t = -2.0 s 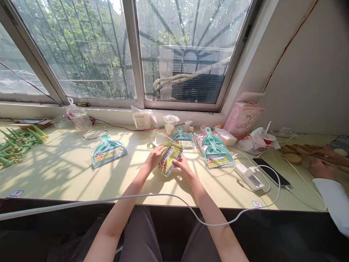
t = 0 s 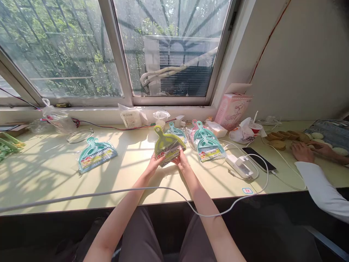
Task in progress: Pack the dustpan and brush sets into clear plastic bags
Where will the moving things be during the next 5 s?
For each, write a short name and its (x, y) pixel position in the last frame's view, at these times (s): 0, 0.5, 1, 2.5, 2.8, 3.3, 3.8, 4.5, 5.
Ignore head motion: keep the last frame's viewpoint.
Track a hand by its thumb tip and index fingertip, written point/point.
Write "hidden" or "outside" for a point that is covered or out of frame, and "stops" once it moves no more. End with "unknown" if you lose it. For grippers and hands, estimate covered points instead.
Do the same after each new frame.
green dustpan and brush set: (168, 146) (167, 146) (167, 145) (163, 151) (166, 148) (149, 149) (96, 157) stops
clear plastic bag: (168, 147) (167, 149) (167, 148) (163, 153) (166, 150) (149, 151) (96, 159) stops
teal dustpan: (177, 132) (177, 132) (177, 132) (177, 132) (177, 132) (177, 132) (177, 132) (177, 132) (167, 135)
teal hand brush: (177, 132) (177, 132) (177, 132) (177, 132) (177, 132) (177, 132) (177, 132) (177, 132) (168, 133)
clear plastic bag: (178, 133) (178, 133) (178, 133) (178, 133) (178, 133) (178, 133) (178, 133) (178, 133) (166, 135)
left hand: (168, 155)/(163, 149) (166, 156)/(163, 151) (166, 152)/(164, 150) (158, 153)/(157, 149) (163, 154)/(156, 143) (140, 151)/(138, 148) (88, 162)/(83, 162) (141, 153)/(143, 150) (147, 144)/(149, 146)
right hand: (176, 144)/(171, 148) (168, 150)/(171, 150) (170, 148)/(173, 145) unknown

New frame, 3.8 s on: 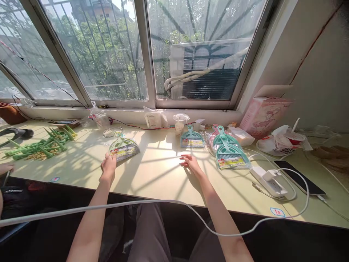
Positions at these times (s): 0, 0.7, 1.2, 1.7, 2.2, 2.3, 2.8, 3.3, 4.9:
teal dustpan: (192, 138) (192, 138) (187, 136) (176, 153) (173, 140) (174, 141) (175, 148) stops
teal hand brush: (192, 138) (192, 138) (187, 135) (177, 150) (174, 140) (174, 141) (176, 148) stops
yellow paper label: (193, 143) (193, 143) (189, 141) (178, 160) (177, 148) (179, 150) (180, 154) (182, 152) (190, 152)
clear plastic bag: (192, 140) (192, 140) (186, 136) (175, 154) (173, 142) (174, 143) (174, 148) (173, 148) (154, 143)
left hand: (117, 153)/(113, 152) (159, 151)/(162, 149) (166, 143)/(166, 146) unknown
right hand: (182, 157)/(181, 157) (193, 154)/(189, 145) (187, 144)/(183, 146) (170, 170)/(170, 173) (181, 150)/(183, 152) (183, 149)/(186, 152) (182, 151)/(187, 150) (183, 152)/(187, 149) (194, 149)/(195, 150)

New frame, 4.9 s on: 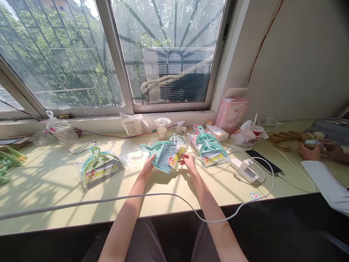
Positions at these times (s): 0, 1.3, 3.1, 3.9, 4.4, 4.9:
teal dustpan: (162, 156) (156, 171) (173, 172) (163, 153) (165, 157) (164, 156)
teal hand brush: (162, 154) (190, 161) (172, 168) (163, 151) stops
yellow paper label: (177, 156) (235, 169) (235, 169) (236, 166) (209, 157) (164, 160)
left hand: (158, 153)/(159, 153) (151, 156)/(153, 157) (172, 161)/(170, 160) (157, 151)/(157, 153) (160, 153)/(162, 153) (157, 150)/(164, 153)
right hand: (180, 153)/(181, 154) (191, 147)/(191, 155) (173, 157)/(174, 157) (226, 170)/(224, 166) (206, 157)/(200, 152) (176, 161)/(169, 163)

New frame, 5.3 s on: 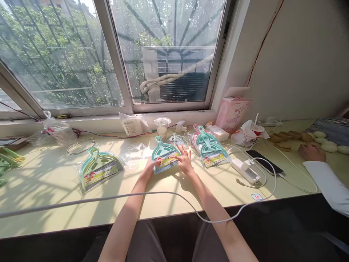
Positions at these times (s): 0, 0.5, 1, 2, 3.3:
teal dustpan: (165, 156) (169, 153) (175, 152) (171, 165) (168, 156)
teal hand brush: (165, 154) (168, 150) (174, 149) (169, 162) (168, 154)
yellow paper label: (167, 161) (172, 158) (178, 156) (175, 165) (171, 161)
clear plastic bag: (136, 155) (136, 155) (144, 160) (141, 156) (148, 153)
left hand: (163, 160)/(161, 156) (158, 154)/(156, 149) (150, 162)/(152, 162) (152, 162)/(155, 161) (153, 153)/(142, 145)
right hand: (176, 161)/(169, 156) (172, 158)/(175, 157) (178, 154)/(181, 155) (177, 164)/(179, 160) (172, 161)/(175, 159)

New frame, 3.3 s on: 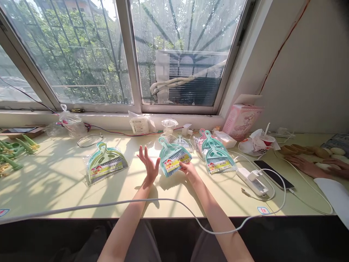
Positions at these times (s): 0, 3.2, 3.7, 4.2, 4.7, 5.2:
teal dustpan: (173, 157) (167, 169) (189, 154) (184, 152) (180, 151) (181, 152)
teal hand brush: (173, 154) (167, 166) (188, 152) (184, 150) (179, 149) (180, 150)
yellow paper label: (177, 162) (174, 174) (191, 161) (185, 160) (182, 159) (183, 158)
clear plastic bag: (154, 151) (167, 170) (188, 157) (184, 155) (179, 154) (181, 155)
right hand: (177, 162)/(179, 160) (175, 161)/(177, 161) (196, 154)/(195, 155) (188, 154)/(186, 153) (184, 157)/(186, 153) (183, 157)/(187, 155)

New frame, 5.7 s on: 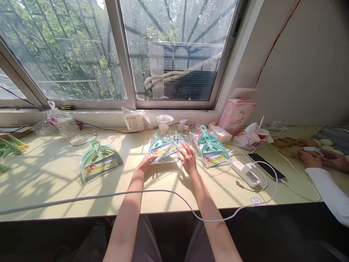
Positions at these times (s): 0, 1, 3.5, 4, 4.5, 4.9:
teal dustpan: (162, 148) (173, 149) (107, 168) stops
teal hand brush: (162, 146) (173, 147) (107, 166) stops
yellow paper label: (163, 153) (173, 156) (109, 174) stops
clear plastic bag: (163, 150) (173, 151) (107, 170) stops
green dustpan and brush set: hidden hidden hidden (168, 146) (169, 152) (180, 141)
clear plastic bag: hidden hidden hidden (166, 146) (151, 147) (115, 139)
yellow paper label: hidden hidden hidden (171, 152) (175, 155) (184, 150)
left hand: (159, 156)/(158, 152) (169, 158)/(167, 156) unknown
right hand: (177, 156)/(175, 153) (183, 151)/(184, 148) (184, 170)/(183, 173) (174, 149)/(179, 150) (176, 150)/(180, 151) (184, 147)/(186, 148)

